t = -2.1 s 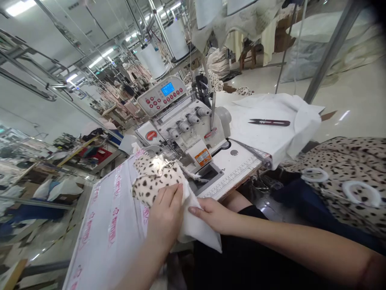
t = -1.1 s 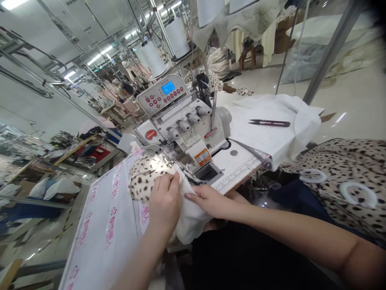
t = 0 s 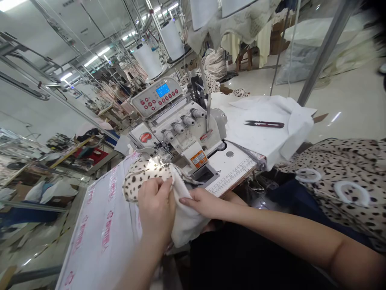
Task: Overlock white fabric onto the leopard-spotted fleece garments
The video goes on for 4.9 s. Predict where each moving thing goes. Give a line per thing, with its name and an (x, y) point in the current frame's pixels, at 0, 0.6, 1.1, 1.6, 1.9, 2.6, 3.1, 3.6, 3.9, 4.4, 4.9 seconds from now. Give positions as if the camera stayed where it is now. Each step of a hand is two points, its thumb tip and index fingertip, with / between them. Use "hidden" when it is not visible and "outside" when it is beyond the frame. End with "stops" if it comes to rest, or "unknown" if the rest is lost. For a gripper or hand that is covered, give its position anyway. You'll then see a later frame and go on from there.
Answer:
leopard-spotted fleece garment with white band: (151, 176) (145, 177) (146, 178) (153, 196) (163, 207) (167, 208) (162, 214) (150, 198) (155, 199) (153, 205) (155, 204)
left hand: (168, 188)/(171, 180) (171, 180)/(174, 173) (165, 191)/(164, 178) (148, 236)/(153, 225) (196, 234)/(201, 226) (152, 228)/(167, 212) (148, 226)/(145, 220) (135, 204)/(125, 202) (157, 237)/(160, 238) (176, 236)/(179, 223) (192, 252)/(199, 235)
right hand: (180, 200)/(191, 208) (179, 195)/(191, 201) (180, 191)/(189, 198) (192, 203)/(187, 205) (191, 199)/(199, 208) (190, 222)/(184, 224) (200, 228)/(194, 232) (179, 198)/(183, 202) (185, 227)/(190, 223) (195, 239)/(193, 217) (202, 258)/(202, 255)

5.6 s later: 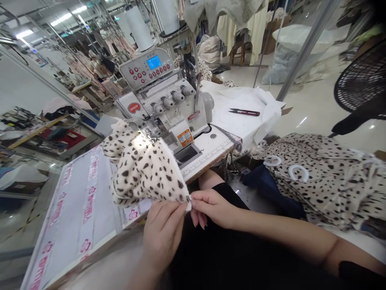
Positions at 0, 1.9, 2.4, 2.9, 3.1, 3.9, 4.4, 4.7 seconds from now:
leopard-spotted fleece garment with white band: (145, 169) (137, 171) (126, 153) (122, 154) (121, 157) (113, 147) (108, 156) (89, 205)
right hand: (188, 202)/(194, 213) (190, 185)/(185, 193) (173, 160)/(166, 165) (162, 149)/(158, 150) (161, 149)/(158, 150) (164, 148)/(161, 147) (183, 158)/(180, 157) (184, 159)/(182, 160)

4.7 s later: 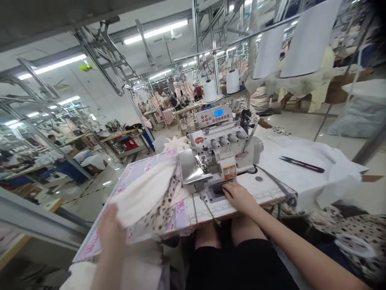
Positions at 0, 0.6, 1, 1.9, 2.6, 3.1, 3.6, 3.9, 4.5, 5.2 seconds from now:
leopard-spotted fleece garment with white band: (154, 197) (155, 202) (153, 207) (147, 220) (139, 211) (142, 213) (155, 212) (164, 220) (160, 224) (144, 230)
left hand: (136, 191)/(140, 185) (141, 182)/(137, 177) (148, 174)/(148, 179) (130, 179)/(127, 168) (80, 192)/(89, 182) unknown
right hand: (226, 190)/(223, 190) (226, 190)/(224, 193) (224, 192)/(222, 193) (167, 173)/(167, 175) (203, 162)/(198, 162) (220, 186)/(213, 187) (208, 223)/(208, 227) (206, 225)/(206, 227) (202, 227)/(196, 216) (151, 211)/(156, 212)

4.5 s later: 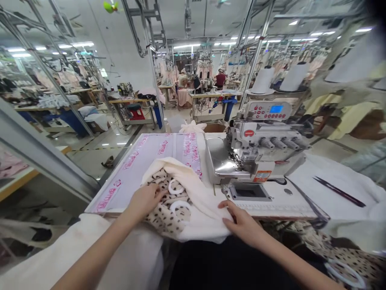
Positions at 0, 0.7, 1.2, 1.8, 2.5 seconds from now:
leopard-spotted fleece garment with white band: (180, 203) (169, 206) (168, 207) (169, 206) (184, 210)
left hand: (168, 190)/(163, 193) (161, 178)/(164, 176) (155, 173)/(158, 169) (174, 221)/(174, 216) (160, 180)/(158, 175)
right hand: (226, 219)/(219, 207) (180, 189)/(180, 191) (191, 187)/(197, 191) (199, 180)/(203, 184) (211, 207)/(211, 198)

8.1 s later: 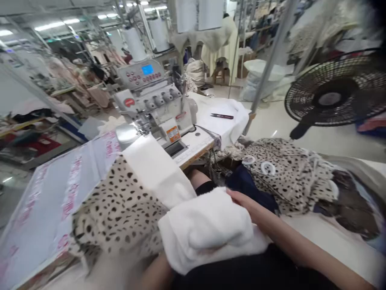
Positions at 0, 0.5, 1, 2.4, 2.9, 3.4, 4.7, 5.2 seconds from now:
leopard-spotted fleece garment with white band: (127, 205) (127, 205) (127, 205) hidden hidden hidden hidden (169, 206)
white fleece fabric panel: (208, 230) (190, 237) (109, 234) (142, 187) (142, 180) (144, 178) (144, 175) (137, 178)
right hand: (225, 188)/(219, 193) (247, 182)/(238, 176) (140, 173)/(151, 168) (168, 170)/(168, 173) (164, 178)/(174, 182) (163, 176)/(174, 180) (168, 168)/(181, 172) (157, 155)/(172, 158)

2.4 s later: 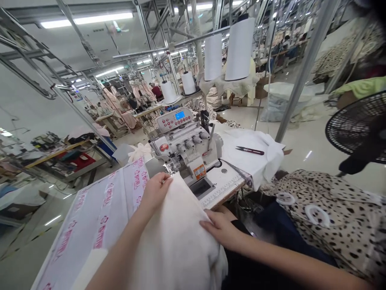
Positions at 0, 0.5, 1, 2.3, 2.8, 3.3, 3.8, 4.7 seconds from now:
leopard-spotted fleece garment with white band: hidden hidden hidden hidden (199, 260) (194, 262) (181, 287) (159, 252)
white fleece fabric panel: (175, 242) (175, 233) (177, 231) (178, 229) (169, 228) (163, 231) (143, 243) (169, 198)
left hand: (171, 180)/(171, 181) (173, 182)/(171, 185) (172, 182)/(174, 181) (169, 181)/(172, 182) (160, 167)/(163, 166) (153, 160)/(150, 153) (107, 220)/(106, 224) (134, 211)/(111, 209)
right hand: (201, 221)/(200, 222) (197, 232)/(206, 235) (197, 230)/(207, 234) (202, 222)/(215, 224) (190, 203)/(205, 206) (184, 194)/(189, 192) (189, 243)/(180, 240) outside/(203, 286)

